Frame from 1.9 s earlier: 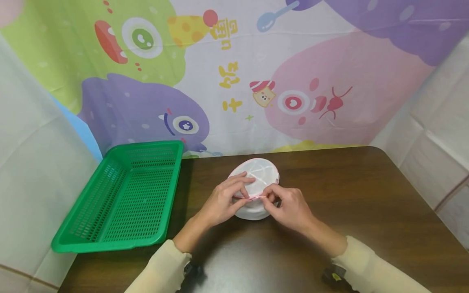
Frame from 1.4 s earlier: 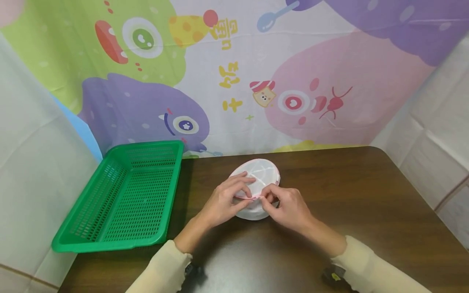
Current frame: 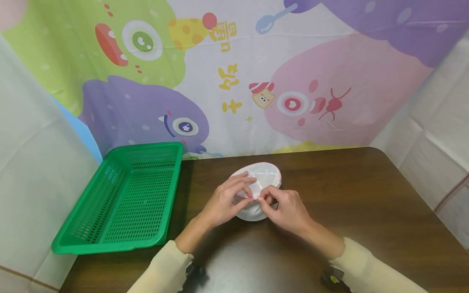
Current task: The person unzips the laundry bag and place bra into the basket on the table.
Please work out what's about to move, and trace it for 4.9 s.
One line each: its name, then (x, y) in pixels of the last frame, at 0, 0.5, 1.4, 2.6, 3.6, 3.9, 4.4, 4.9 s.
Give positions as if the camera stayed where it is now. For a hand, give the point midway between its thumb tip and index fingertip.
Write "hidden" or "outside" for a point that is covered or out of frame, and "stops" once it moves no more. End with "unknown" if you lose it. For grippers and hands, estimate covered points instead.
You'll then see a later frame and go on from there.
left hand: (249, 197) (244, 197) (246, 197) (245, 198) (240, 193) (237, 185) (236, 187) (237, 194)
right hand: (259, 198) (262, 197) (259, 199) (261, 197) (266, 189) (263, 188) (265, 195) (268, 189)

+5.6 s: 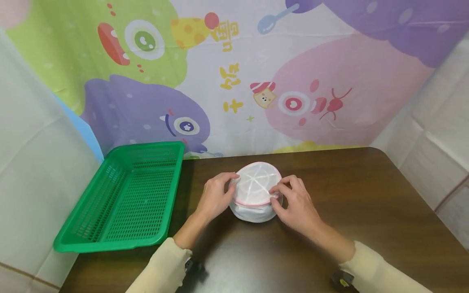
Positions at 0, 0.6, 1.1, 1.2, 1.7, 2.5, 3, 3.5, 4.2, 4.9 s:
left hand: (234, 179) (233, 186) (231, 184) (229, 177) (231, 181) (230, 188) (233, 182) (231, 185) (226, 182) (232, 181)
right hand: (269, 193) (270, 189) (271, 185) (272, 184) (270, 189) (271, 183) (274, 189) (272, 186) stops

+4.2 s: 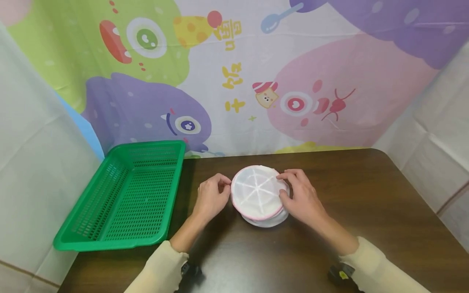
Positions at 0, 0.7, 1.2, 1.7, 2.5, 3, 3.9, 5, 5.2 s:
left hand: (227, 182) (233, 180) (230, 182) (233, 185) (233, 192) (237, 193) (241, 193) (237, 190) (239, 190)
right hand: (276, 183) (273, 184) (274, 181) (275, 182) (273, 201) (272, 213) (270, 211) (273, 183) (276, 176)

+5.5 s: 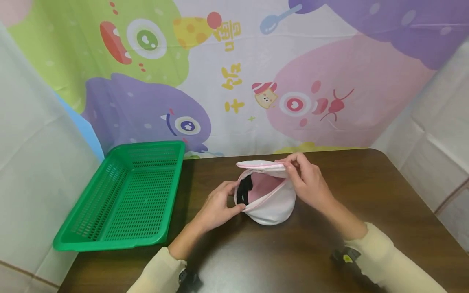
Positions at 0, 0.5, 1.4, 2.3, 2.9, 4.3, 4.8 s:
left hand: (240, 191) (240, 193) (240, 196) (240, 196) (241, 195) (246, 184) (246, 182)
right hand: (281, 164) (286, 150) (289, 138) (282, 155) (280, 158) (275, 176) (276, 177)

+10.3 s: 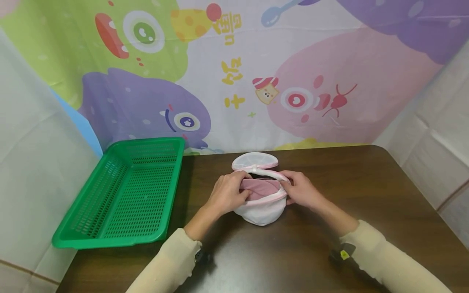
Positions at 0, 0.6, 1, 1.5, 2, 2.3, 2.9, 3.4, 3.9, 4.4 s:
left hand: (248, 183) (245, 182) (242, 179) (238, 176) (250, 180) (250, 185) (245, 189) (245, 187) (249, 186) (248, 184)

